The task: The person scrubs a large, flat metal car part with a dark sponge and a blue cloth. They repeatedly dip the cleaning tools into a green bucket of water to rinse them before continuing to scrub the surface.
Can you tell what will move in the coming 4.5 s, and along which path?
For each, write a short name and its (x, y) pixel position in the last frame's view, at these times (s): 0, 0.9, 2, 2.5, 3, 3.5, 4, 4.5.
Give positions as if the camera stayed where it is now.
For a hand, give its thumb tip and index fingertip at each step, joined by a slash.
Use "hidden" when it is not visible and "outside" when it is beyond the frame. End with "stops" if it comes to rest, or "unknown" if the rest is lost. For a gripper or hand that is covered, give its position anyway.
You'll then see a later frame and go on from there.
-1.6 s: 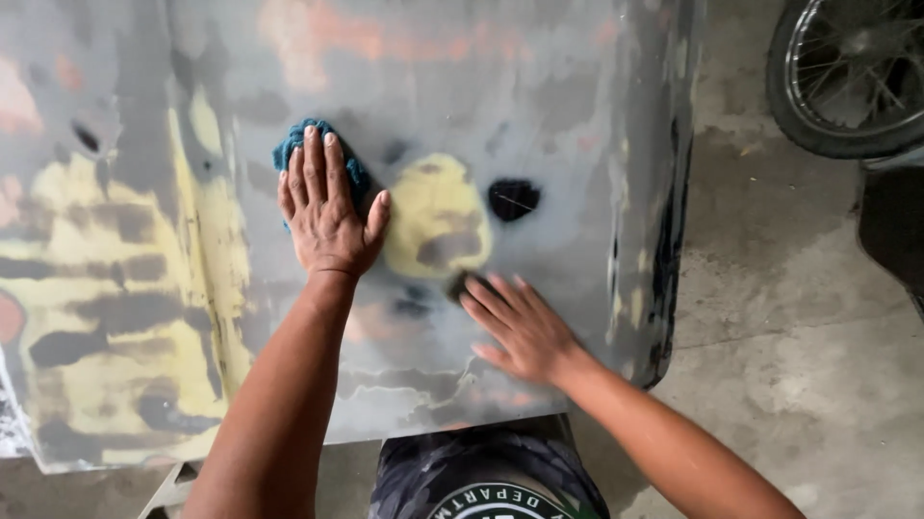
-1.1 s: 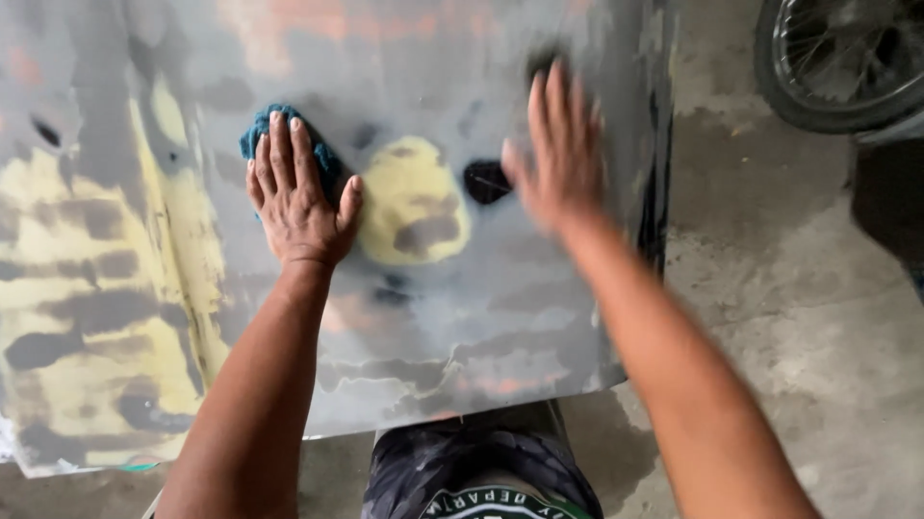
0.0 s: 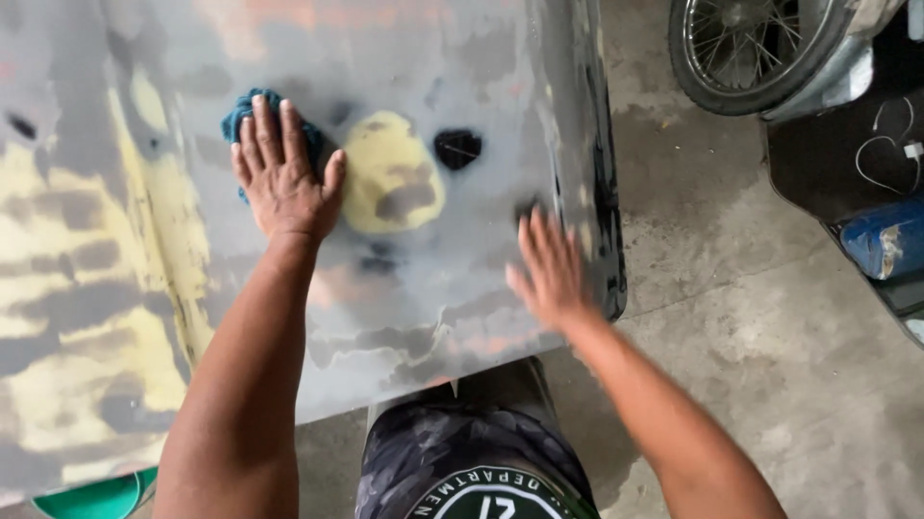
blue cloth: (269, 136) (513, 272) (475, 54) outside (483, 101) (435, 45) (364, 58) (365, 56)
dark rectangular sponge: (536, 236) (554, 224) outside outside outside outside outside outside
left hand: (340, 154)/(282, 100) (563, 269)/(530, 242) (537, 31)/(481, 7) outside (486, 56)/(459, 100) (445, 1)/(402, 26) (371, 6)/(328, 40) (375, 5)/(330, 38)
right hand: (510, 268)/(527, 218) (577, 246)/(551, 226) (546, 31)/outside outside outside outside outside outside

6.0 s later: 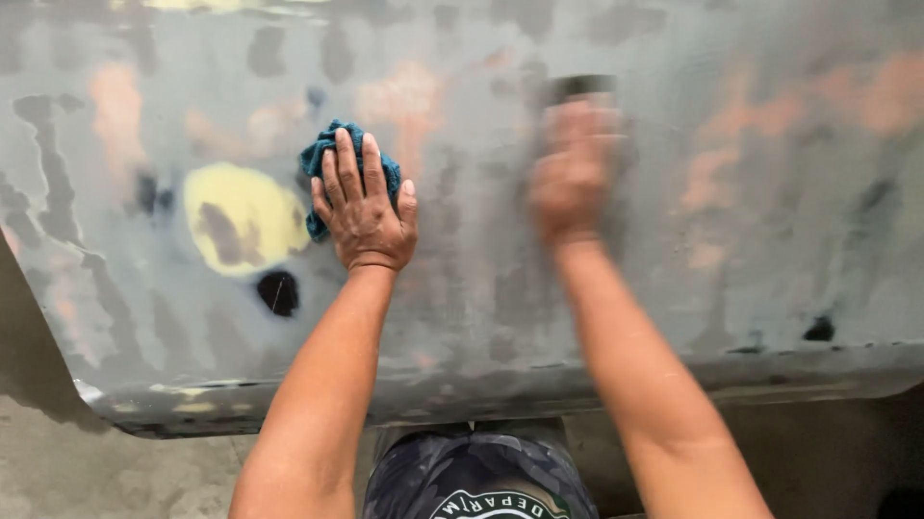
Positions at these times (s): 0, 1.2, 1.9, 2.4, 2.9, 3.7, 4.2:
blue cloth: (348, 169) (350, 131) stops
dark rectangular sponge: (580, 112) (470, 144) (539, 145) (554, 157) (573, 127) (685, 26) (652, 24)
left hand: (406, 187)/(366, 139) (417, 150)/(369, 98) stops
right hand: (560, 159)/(563, 111) (503, 154)/(491, 101) (563, 150)/(554, 140) (576, 150)/(574, 135) (579, 156)/(587, 115) (587, 88)/(592, 39) (599, 76)/(622, 26)

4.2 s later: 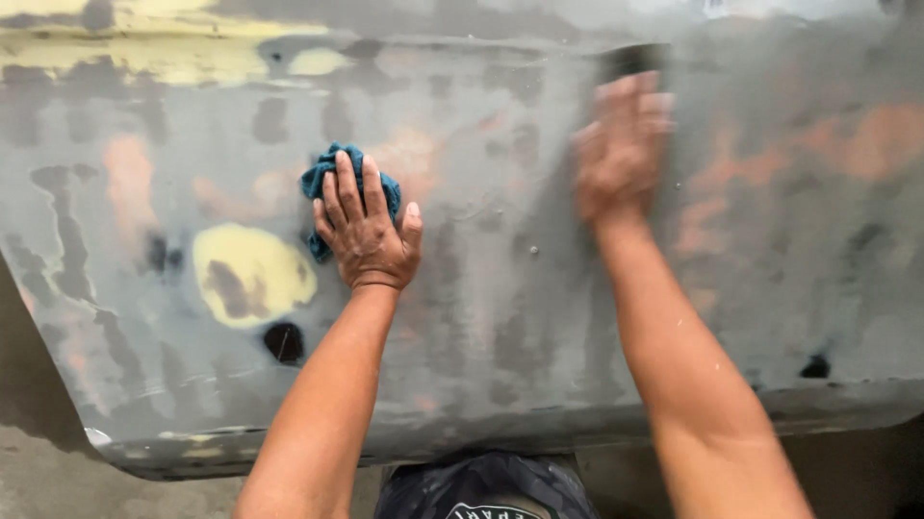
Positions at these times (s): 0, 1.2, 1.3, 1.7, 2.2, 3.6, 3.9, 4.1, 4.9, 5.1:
blue cloth: (348, 190) (343, 152) (368, 110) (608, 129) (467, 80) (344, 179) stops
dark rectangular sponge: (631, 84) (634, 145) (651, 143) (686, 145) (683, 144) (646, 156) (521, 161) (472, 217) (492, 160) (567, 108)
left hand: (410, 206)/(364, 158) (407, 165)/(365, 117) (436, 118)/(391, 68) (632, 184)/(650, 130) (511, 104)/(489, 49) (387, 199)/(354, 152) stops
right hand: (583, 131)/(603, 84) (580, 191)/(621, 140) (590, 185)/(638, 139) (626, 178)/(685, 145) (623, 179)/(680, 141) (629, 176)/(684, 144) (519, 198)/(510, 171) (478, 252)/(461, 232) (504, 195)/(491, 178) (566, 128)/(561, 113)

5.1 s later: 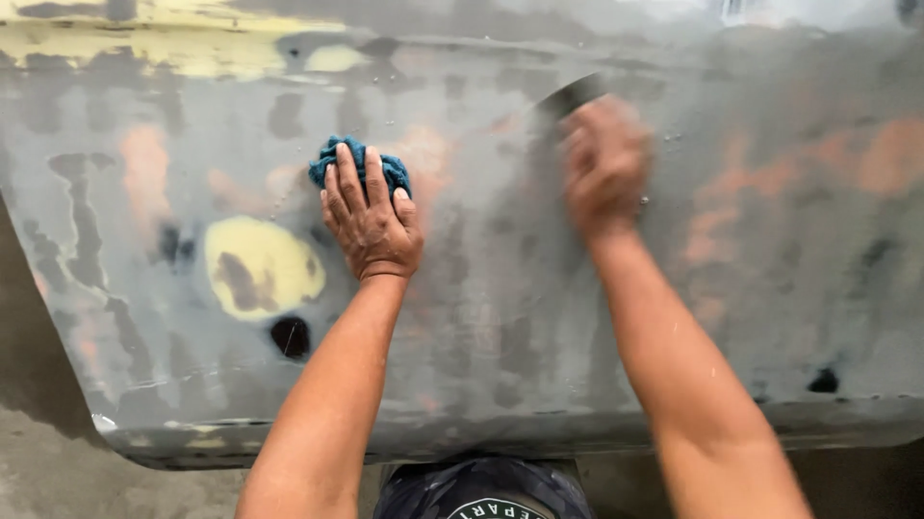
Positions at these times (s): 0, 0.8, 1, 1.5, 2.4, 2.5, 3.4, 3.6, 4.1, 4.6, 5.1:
blue cloth: (358, 172) (359, 176) (360, 173) (362, 174) (597, 349) (514, 345) (352, 386) (355, 397) (358, 410) (454, 381) (596, 332)
dark rectangular sponge: (583, 111) (528, 276) (723, 179) (745, 195) (780, 313) (780, 313) (682, 334) (472, 417) (630, 419) (838, 390) (911, 293)
left hand: (399, 195)/(368, 151) (399, 194)/(371, 151) (400, 189)/(369, 148) (400, 188)/(370, 145) (599, 402)/(632, 374) (520, 394)/(545, 357) (384, 406)/(374, 366) (390, 409)/(378, 374) (392, 422)/(381, 385) (492, 397)/(480, 355) (619, 350)/(619, 312)
right hand: (581, 132)/(577, 116) (557, 289)/(538, 271) (680, 195)/(684, 181) (702, 213)/(710, 197) (754, 320)/(775, 305) (758, 319)/(779, 303) (662, 348)/(672, 332) (479, 434)/(464, 421) (621, 429)/(626, 414) (797, 388)/(810, 375) (885, 305)/(910, 287)

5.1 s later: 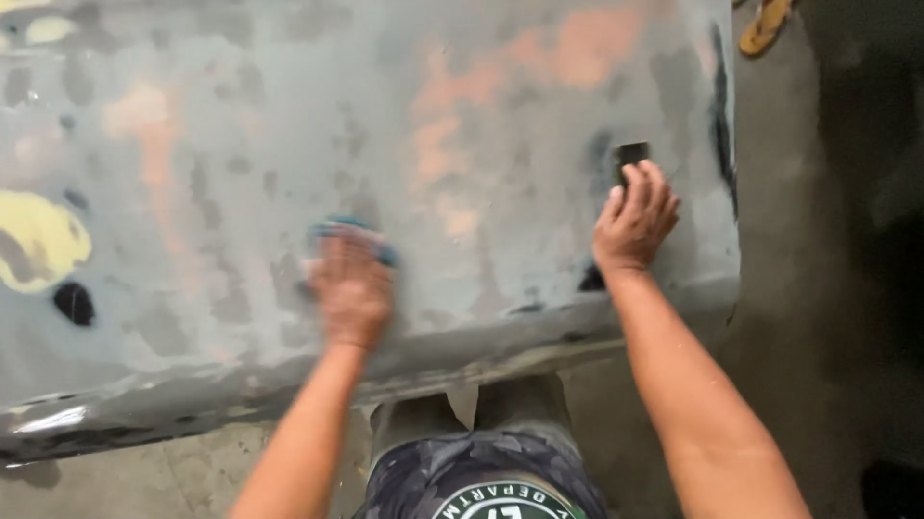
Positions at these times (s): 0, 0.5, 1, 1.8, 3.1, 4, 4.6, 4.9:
blue cloth: (348, 251) (498, 250) (535, 184) (235, 143) stops
dark rectangular sponge: (632, 173) (630, 164) (630, 166) (495, 78) outside (317, 13) (437, 93) (425, 148)
left hand: (382, 268)/(368, 229) (513, 285)/(538, 251) (558, 228)/(575, 188) (292, 138)/(251, 106) stops
right hand: (617, 190)/(629, 167) (615, 180)/(626, 159) (613, 182)/(624, 160) (496, 101)/(489, 90) (402, 34)/(389, 10) (343, 50)/(320, 39) (451, 118)/(434, 89) (450, 170)/(421, 159)

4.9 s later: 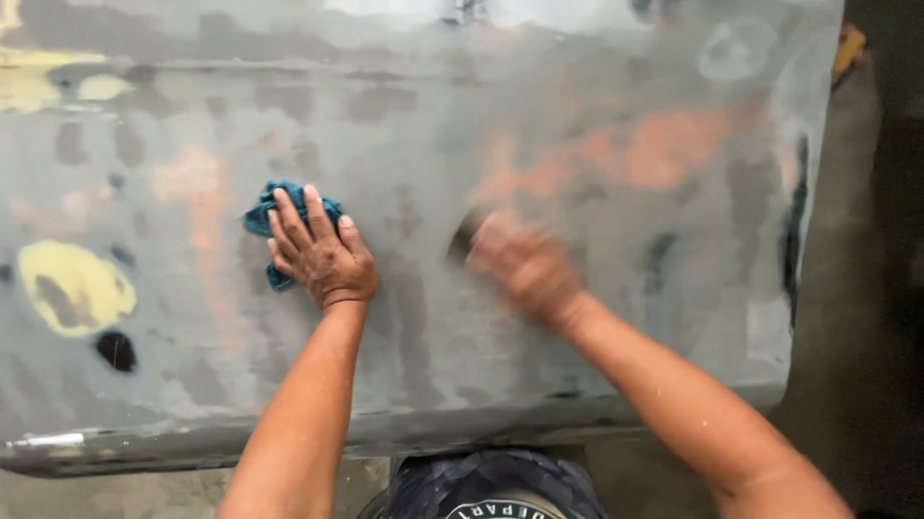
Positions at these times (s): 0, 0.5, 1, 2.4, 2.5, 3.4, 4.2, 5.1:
dark rectangular sponge: (481, 242) (489, 286) (527, 261) (764, 204) (678, 184) (469, 196) (363, 188) (389, 218)
right hand: (504, 266)/(475, 254) (532, 276)/(510, 256) (539, 281)/(526, 259) (739, 213)/(762, 196) (658, 198)/(682, 178) (479, 220)/(468, 200) (407, 179)/(378, 164) (423, 214)/(392, 206)

